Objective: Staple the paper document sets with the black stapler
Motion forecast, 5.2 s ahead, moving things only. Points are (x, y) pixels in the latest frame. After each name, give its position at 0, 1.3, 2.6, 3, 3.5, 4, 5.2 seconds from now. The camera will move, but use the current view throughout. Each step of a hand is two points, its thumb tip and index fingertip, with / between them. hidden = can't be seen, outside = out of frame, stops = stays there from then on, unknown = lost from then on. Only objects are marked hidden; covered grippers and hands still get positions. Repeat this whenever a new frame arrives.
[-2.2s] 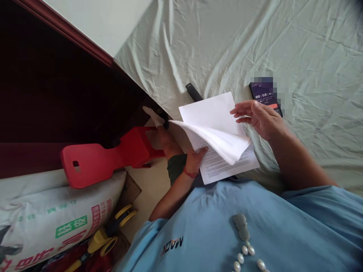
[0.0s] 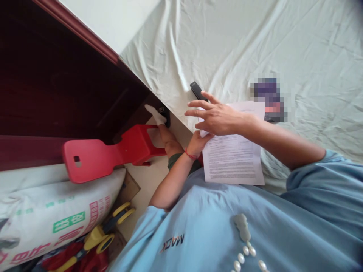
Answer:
stack of printed white papers: (233, 143) (229, 142) (228, 136) (232, 134) (230, 134) (231, 141) (229, 141)
left hand: (217, 132)/(215, 132) (204, 122)/(204, 128) (204, 119)/(204, 122) (204, 118)/(205, 122) (207, 117)/(205, 124) (205, 127)/(203, 133) (217, 147)/(218, 149)
right hand: (200, 128)/(195, 130) (209, 105)/(211, 111) (208, 105)/(192, 97) (208, 113)/(192, 103) (214, 107)/(198, 95) (221, 104)/(219, 108) (221, 104)/(215, 104)

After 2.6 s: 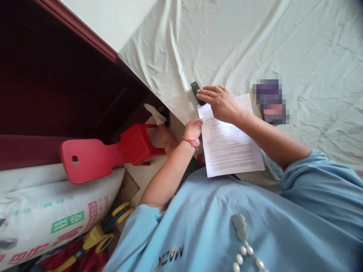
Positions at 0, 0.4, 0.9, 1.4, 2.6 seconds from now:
left hand: (205, 120)/(205, 123) (205, 118)/(206, 122) (208, 117)/(206, 125) (206, 128)/(204, 134) (218, 148)/(219, 150)
right hand: (210, 105)/(194, 97) (209, 113)/(193, 103) (215, 107)/(199, 95) (223, 104)/(220, 109) (223, 105)/(216, 104)

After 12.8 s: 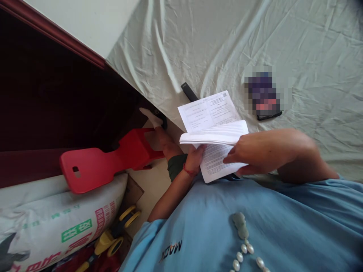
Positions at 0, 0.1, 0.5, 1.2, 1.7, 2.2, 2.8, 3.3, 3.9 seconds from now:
stack of printed white papers: (213, 138) (214, 138) (232, 141) (225, 143) (230, 144) (228, 145) (229, 131) (228, 131) (229, 140)
left hand: (208, 142)/(207, 141) (208, 143)/(208, 141) (214, 151)/(217, 151) (203, 124)/(208, 125) (208, 121)/(211, 127) (205, 120)/(204, 123) (201, 115)/(198, 115) (202, 115)/(200, 115) (203, 121)/(202, 122)

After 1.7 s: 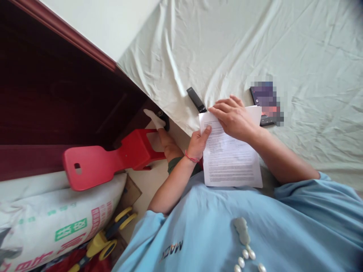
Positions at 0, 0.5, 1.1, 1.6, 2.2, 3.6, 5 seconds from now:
stack of printed white papers: (231, 147) (230, 149) (231, 136) (230, 135) (231, 144) (232, 152) (231, 146)
left hand: (211, 124)/(214, 130) (208, 124)/(207, 127) (205, 119)/(202, 118) (205, 118)/(203, 118) (206, 124)/(205, 125) (209, 128)/(209, 136) (209, 125)/(211, 132)
right hand: (217, 115)/(206, 112) (210, 112)/(212, 119) (205, 102)/(205, 105) (212, 112)/(195, 104) (217, 108)/(207, 99) (227, 111)/(224, 114) (231, 112)/(222, 108)

